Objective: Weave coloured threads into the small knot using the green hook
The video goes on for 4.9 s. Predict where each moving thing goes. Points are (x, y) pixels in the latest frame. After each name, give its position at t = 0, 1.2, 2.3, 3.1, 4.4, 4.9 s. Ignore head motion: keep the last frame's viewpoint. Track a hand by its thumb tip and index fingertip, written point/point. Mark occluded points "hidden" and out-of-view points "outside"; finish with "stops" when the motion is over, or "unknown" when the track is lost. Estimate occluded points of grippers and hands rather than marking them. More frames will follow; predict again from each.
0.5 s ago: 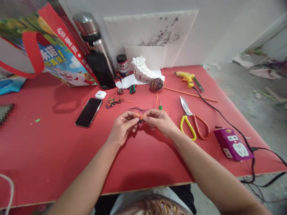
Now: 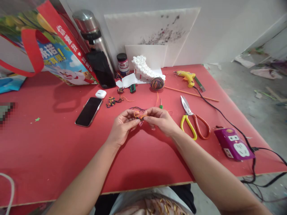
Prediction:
small multicoloured thread knot: (139, 117) (138, 117) (141, 125) (137, 118) (140, 115) (144, 119)
left hand: (143, 120)/(137, 115) (139, 119)/(136, 110) (143, 122)/(142, 117) (139, 119)/(137, 113) (140, 117)/(139, 111) (143, 121)/(141, 116)
right hand: (141, 118)/(144, 117) (144, 112)/(148, 115) (141, 116)/(144, 116) (142, 117)/(145, 119) (142, 116)/(146, 118) (141, 125)/(147, 120)

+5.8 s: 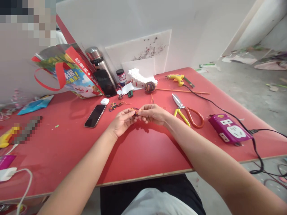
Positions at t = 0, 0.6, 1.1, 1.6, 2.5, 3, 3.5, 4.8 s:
small multicoloured thread knot: (136, 114) (133, 114) (137, 117) (121, 120) (132, 116) (133, 116) stops
left hand: (136, 112)/(134, 112) (133, 115)/(132, 115) (136, 117)/(134, 118) (118, 116)/(118, 119) (132, 118)/(133, 115) (135, 119)/(134, 113) (136, 115)/(135, 116) (134, 114)/(136, 116)
right hand: (135, 115)/(139, 114) (134, 105)/(138, 112) (133, 110)/(136, 110) (122, 133)/(131, 127) (133, 112)/(137, 116) (135, 115)/(137, 117) (134, 115)/(138, 118) (134, 115)/(146, 117)

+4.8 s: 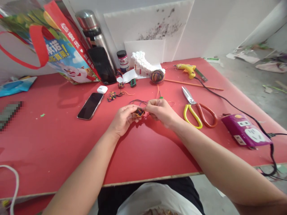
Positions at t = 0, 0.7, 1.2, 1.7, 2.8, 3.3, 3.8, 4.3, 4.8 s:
small multicoloured thread knot: (139, 112) (142, 113) (138, 109) (134, 112) (139, 108) (140, 110) (140, 107) (139, 111) (135, 108)
left hand: (140, 107)/(142, 110) (144, 115)/(142, 113) (141, 109)/(140, 108) (137, 108)/(132, 107) (140, 107)/(138, 109) (141, 110)/(137, 112) (142, 111)/(137, 109) (141, 108)/(137, 111) (136, 108)/(133, 106)
right hand: (140, 108)/(154, 111) (145, 109)/(155, 111) (149, 102)/(156, 110) (143, 112)/(135, 112) (141, 107)/(146, 107) (141, 106)/(145, 108) (139, 106)/(147, 107) (139, 103)/(146, 108) (143, 98)/(148, 105)

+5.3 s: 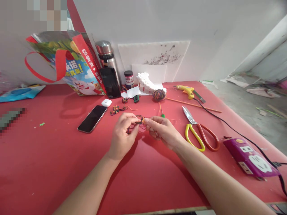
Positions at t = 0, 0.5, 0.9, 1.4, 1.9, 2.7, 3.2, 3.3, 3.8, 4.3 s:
small multicoloured thread knot: (140, 121) (144, 123) (138, 124) (142, 126) (138, 124) (129, 121) (133, 121) (133, 120) (133, 121) (137, 122)
green-handled crochet hook: (163, 116) (163, 116) (163, 116) (163, 116) (163, 116) (173, 114) (162, 129) (161, 130) (163, 128) (162, 127)
left hand: (139, 123)/(141, 122) (140, 122)/(139, 126) (145, 125)/(142, 126) (145, 126)/(144, 128) (140, 124)/(137, 126) (127, 120)/(131, 120) (132, 119)/(133, 120) (133, 120)/(132, 122) (134, 121)/(132, 123) (142, 124)/(141, 120)
right hand: (143, 118)/(147, 127) (143, 121)/(147, 126) (141, 125)/(144, 124) (144, 120)/(148, 124) (167, 114)/(168, 112) (165, 104)/(171, 112) (147, 125)/(149, 127) (146, 127)/(147, 127) (150, 123)/(150, 123) (151, 122)/(148, 118)

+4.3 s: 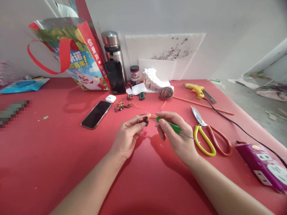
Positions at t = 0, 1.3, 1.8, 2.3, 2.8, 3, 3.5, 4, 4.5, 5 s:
small multicoloured thread knot: (144, 120) (150, 124) (149, 123) (151, 126) (151, 129) (151, 129) (153, 135) (151, 132) (150, 133) (148, 133)
green-handled crochet hook: (172, 127) (169, 129) (175, 130) (171, 126) (170, 129) (171, 130) (172, 130) (169, 130) (168, 131) (166, 131)
left hand: (150, 123)/(148, 118) (152, 122)/(150, 121) (150, 122)/(150, 118) (155, 127)/(154, 117) (150, 118)/(151, 118) (149, 119)/(154, 122) (154, 133)/(157, 134) (149, 125)/(153, 125) (153, 128)/(156, 127) (150, 127)/(155, 126)
right hand: (160, 120)/(157, 116) (155, 124)/(156, 120) (161, 123)/(158, 120) (157, 122)/(157, 118) (154, 127)/(154, 123) (157, 127)/(156, 123) (157, 131)/(157, 126) (156, 130)/(154, 126) (155, 130)/(153, 126) (152, 131)/(149, 126)

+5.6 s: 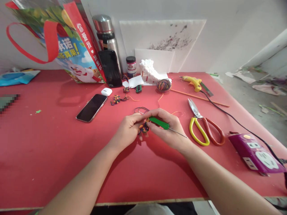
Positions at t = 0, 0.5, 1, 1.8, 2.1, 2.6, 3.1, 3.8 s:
small multicoloured thread knot: (144, 127) (145, 122) (147, 122) (152, 117) (151, 116) (152, 116) (145, 116) (143, 118)
green-handled crochet hook: (160, 123) (161, 122) (164, 123) (166, 120) (168, 119) (170, 117) (165, 123) (170, 124)
left hand: (148, 125)/(154, 123) (142, 116)/(144, 112) (139, 107)/(139, 116) (155, 118)/(154, 115) (155, 121)/(155, 123) (156, 120)/(152, 111) (150, 115)/(145, 107) (149, 117)/(144, 108)
right hand: (147, 124)/(144, 119) (150, 121)/(147, 118) (153, 121)/(151, 118) (154, 117)/(155, 113) (155, 117)/(156, 114) (156, 114)/(159, 112) (151, 116)/(153, 115) (156, 114)/(153, 115)

